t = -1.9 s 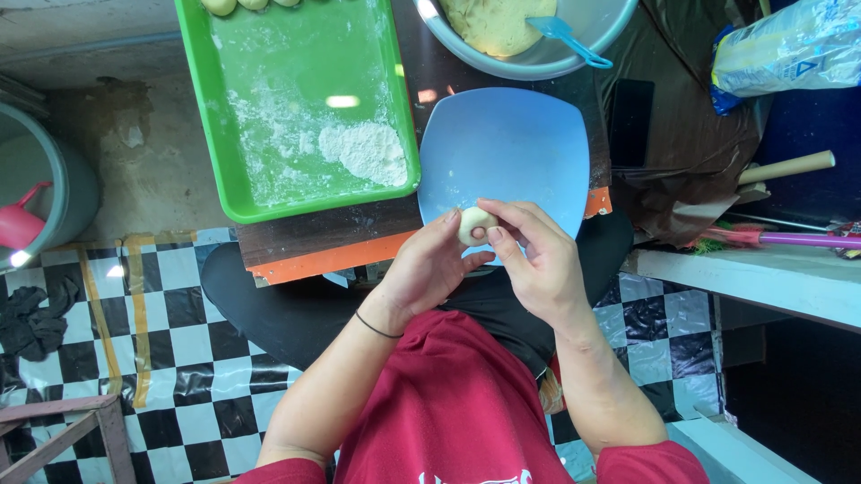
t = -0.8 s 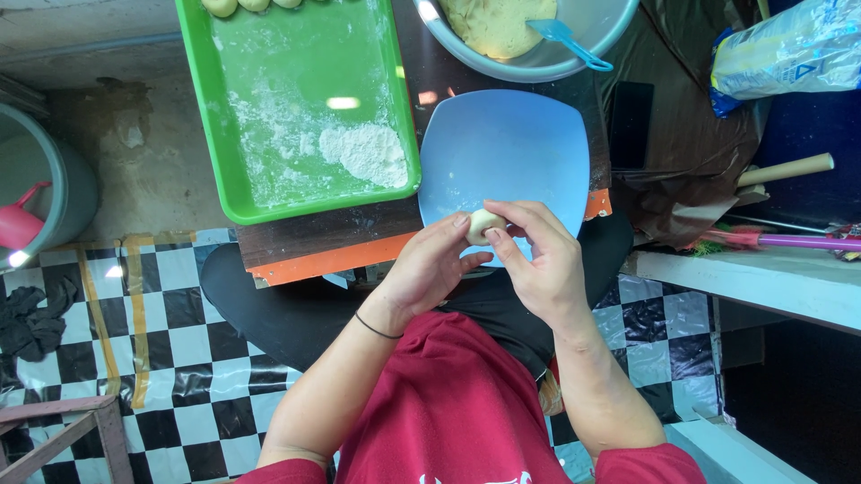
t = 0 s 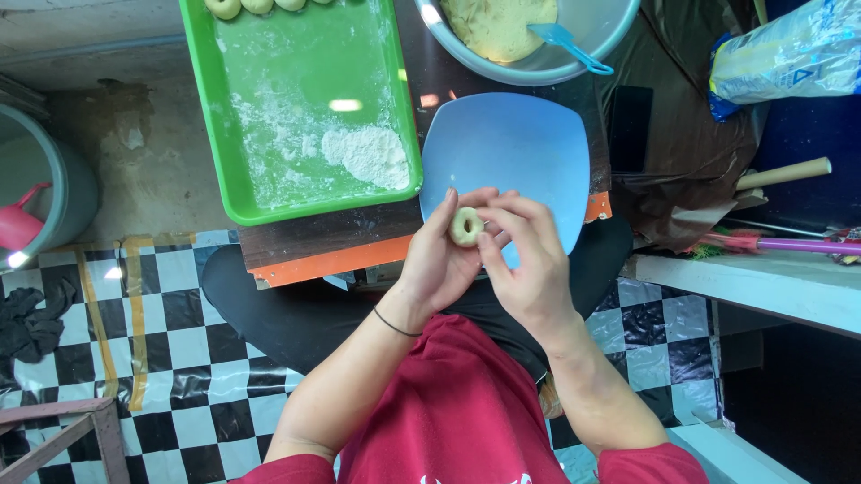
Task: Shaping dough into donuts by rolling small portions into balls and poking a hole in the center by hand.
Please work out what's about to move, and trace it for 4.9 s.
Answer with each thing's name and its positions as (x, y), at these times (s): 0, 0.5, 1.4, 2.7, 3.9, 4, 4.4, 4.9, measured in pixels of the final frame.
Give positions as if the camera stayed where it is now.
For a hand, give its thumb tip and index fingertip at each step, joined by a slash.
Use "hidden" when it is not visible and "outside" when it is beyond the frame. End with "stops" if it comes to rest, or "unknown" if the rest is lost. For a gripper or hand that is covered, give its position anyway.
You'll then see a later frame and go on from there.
small dough ring: (467, 226) (467, 224) (468, 220) (484, 229) stops
left hand: (450, 189)/(492, 188) (469, 192)/(496, 202) (442, 183)/(492, 175) (466, 218)/(484, 231) (451, 206)/(474, 227) (453, 209)/(473, 224) (452, 212)/(474, 223) (458, 211)/(485, 220)
right hand: (480, 229)/(480, 206) (480, 270)/(455, 217) (469, 224)/(473, 205) (496, 219)/(483, 201) stops

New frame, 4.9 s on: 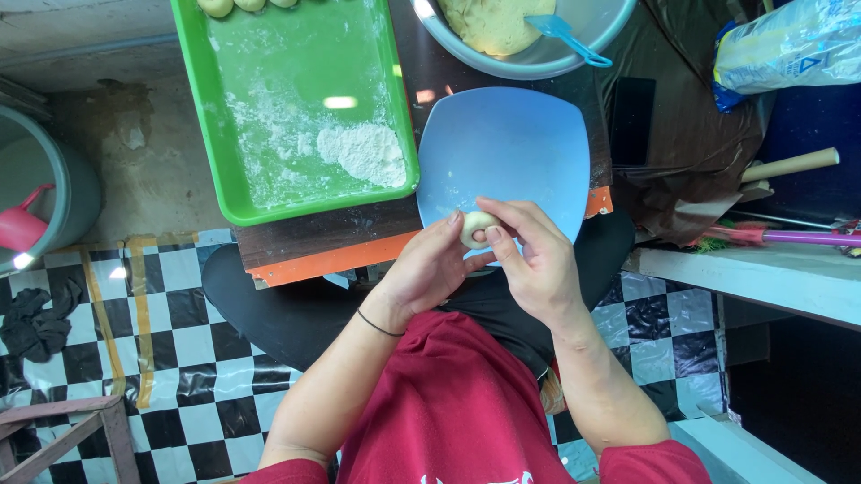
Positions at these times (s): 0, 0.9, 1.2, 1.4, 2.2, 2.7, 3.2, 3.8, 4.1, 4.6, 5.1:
small dough ring: (478, 229) (479, 215) (484, 205) (478, 210) (470, 208) (464, 202) (454, 206) (486, 213) (484, 217) (485, 218) (483, 210)
left hand: (457, 211)/(484, 221) (456, 205)/(474, 216) (464, 195)/(483, 204) (458, 197)/(478, 206) (430, 174)/(476, 177) (452, 181)/(485, 182) (429, 170)/(471, 177) (476, 218)/(479, 208) (464, 206)/(485, 219) (465, 206)/(490, 215) (448, 188)/(480, 199)
right hand: (492, 226)/(481, 201) (486, 222)/(484, 190) (489, 211)/(493, 176) (491, 210)/(488, 188) (484, 212)/(483, 177) (457, 266)/(453, 211) (499, 232)/(481, 203) (485, 211)/(489, 195) (488, 215)/(483, 194) (495, 213)/(484, 189) (499, 208)/(496, 180)

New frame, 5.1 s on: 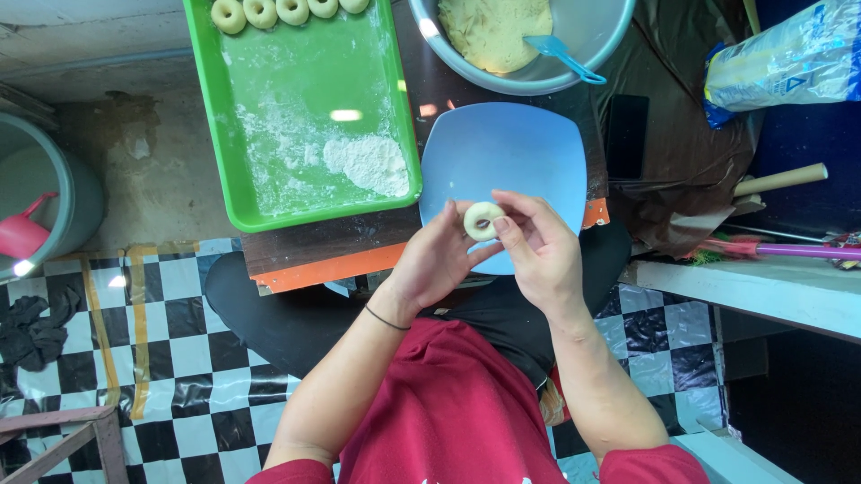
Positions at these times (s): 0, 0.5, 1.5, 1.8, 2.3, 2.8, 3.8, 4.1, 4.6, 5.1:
small dough ring: (483, 221) (475, 218) (492, 233) (491, 241) (481, 242) (464, 227) (495, 234) (492, 237) (469, 238) (472, 229)
left hand: (449, 200)/(480, 211) (460, 196)/(496, 191) (488, 236)/(493, 213) (475, 233)/(488, 207) (458, 222)/(485, 200) (449, 196)/(490, 196) (492, 239)/(497, 215) (477, 237)/(489, 212) (447, 196)/(493, 193) (462, 206)/(493, 206)
right hand: (498, 219)/(495, 192) (486, 247)/(474, 224) (496, 240)/(505, 223) (498, 235)/(491, 221) (496, 234)/(488, 215) (475, 249)/(468, 234) (495, 238)/(501, 216) (503, 232)/(498, 210) (483, 231)/(479, 209) (473, 277)/(468, 229)

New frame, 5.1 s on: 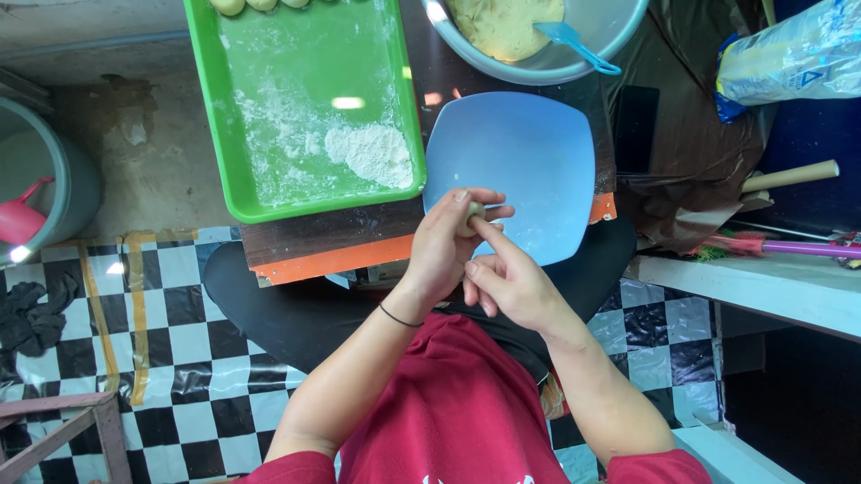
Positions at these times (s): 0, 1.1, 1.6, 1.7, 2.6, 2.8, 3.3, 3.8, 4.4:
small dough ring: (471, 218) (352, 90) (278, 56) (258, 46) (228, 46) stops
blue plastic spatula: (574, 43) (574, 43) (574, 43) (574, 43) (574, 43) (574, 43) (574, 43) (546, 61) (672, 99)
large lump of dough: (506, 21) (506, 21) (506, 21) (506, 21) (506, 21) (506, 21) (506, 21) (506, 21) (513, 46)
left hand: (460, 194)/(493, 194) (350, 218)/(334, 196) (352, 221)/(339, 196) (350, 220)/(337, 195) (384, 191)/(390, 155) (426, 133)/(500, 119) (476, 44)/outside (476, 114)/(465, 89) (534, 11)/outside
right hand: (473, 268)/(467, 218) (367, 107)/(361, 98) (305, 72)/(284, 58) (293, 66)/(263, 50) (456, 198)/(456, 125) (460, 220)/(467, 155) (575, 10)/outside (570, 80)/(562, 73) (634, 108)/(641, 92)

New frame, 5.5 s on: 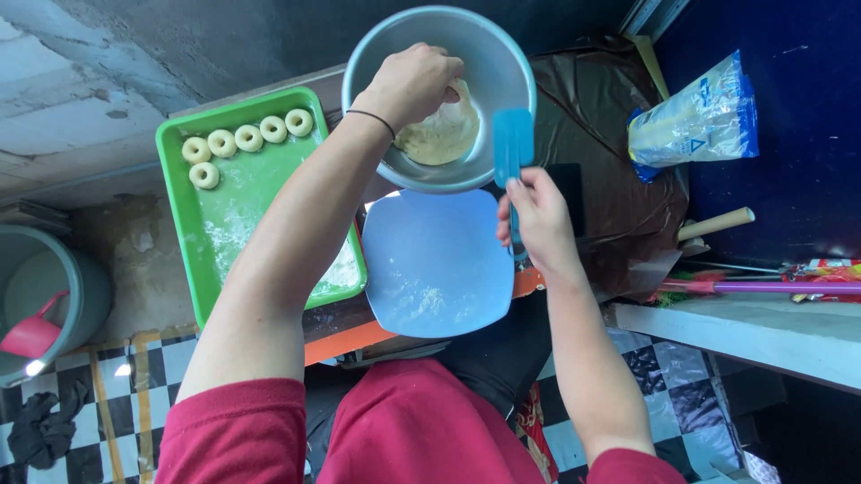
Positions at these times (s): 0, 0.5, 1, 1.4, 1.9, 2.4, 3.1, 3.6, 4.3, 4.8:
small piece of dough: hidden hidden (465, 42) (440, 144) (416, 245) hidden hidden (425, 298) (443, 283) (444, 247)
blue plastic spatula: (513, 168) (475, 114) (455, 113) (524, 153) (524, 189) (466, 155) (440, 152) (451, 165) stops
large lump of dough: (439, 129) (434, 133) (415, 133) (403, 131) stops
left hand: (451, 89)/(448, 85) (457, 92)/(457, 89) (469, 46)/(468, 39) (412, 7)/(411, 3) (408, 237)/(424, 225) (344, 233)/(360, 279) (375, 259)/(412, 264) (427, 278)/(429, 244) (428, 286)/(436, 281) (373, 313)/(374, 309)
right hand: (511, 184)/(503, 181) (472, 122)/(464, 123) (453, 119)/(444, 118) (522, 169)/(515, 165) (531, 217)/(526, 191) (489, 154)/(494, 164) (434, 156)/(433, 138) (473, 311)/(469, 291) (450, 278)/(448, 266) (453, 240)/(464, 255)

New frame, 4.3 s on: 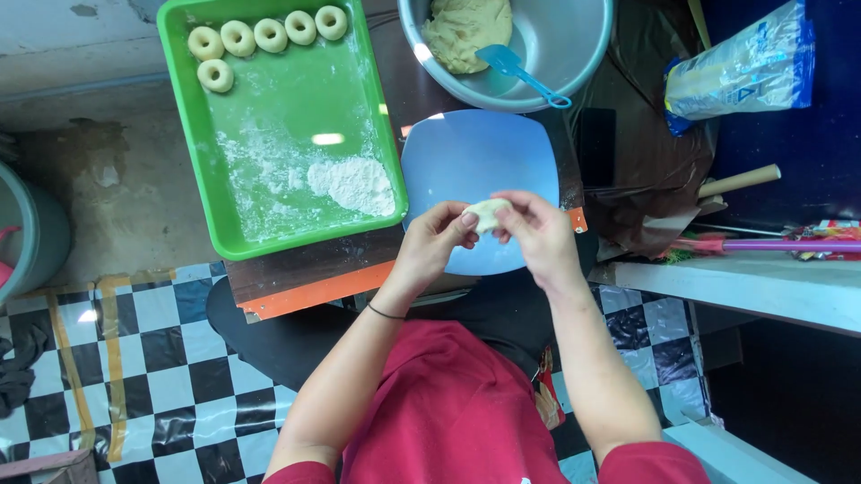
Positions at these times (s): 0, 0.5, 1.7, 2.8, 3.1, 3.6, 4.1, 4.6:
small piece of dough: (486, 214) (478, 183) (478, 181) (482, 186) (481, 183) (479, 186) (478, 181) (472, 179)
left hand: (472, 215)/(477, 213) (406, 248)/(403, 248) (422, 242)/(410, 229) stops
right hand: (497, 207)/(493, 195) (489, 175)/(499, 192) (493, 177)/(492, 173) (501, 203)/(481, 183) (508, 174)/(510, 162) (484, 194)/(496, 179) (478, 181)/(490, 177) (475, 181)/(483, 178)

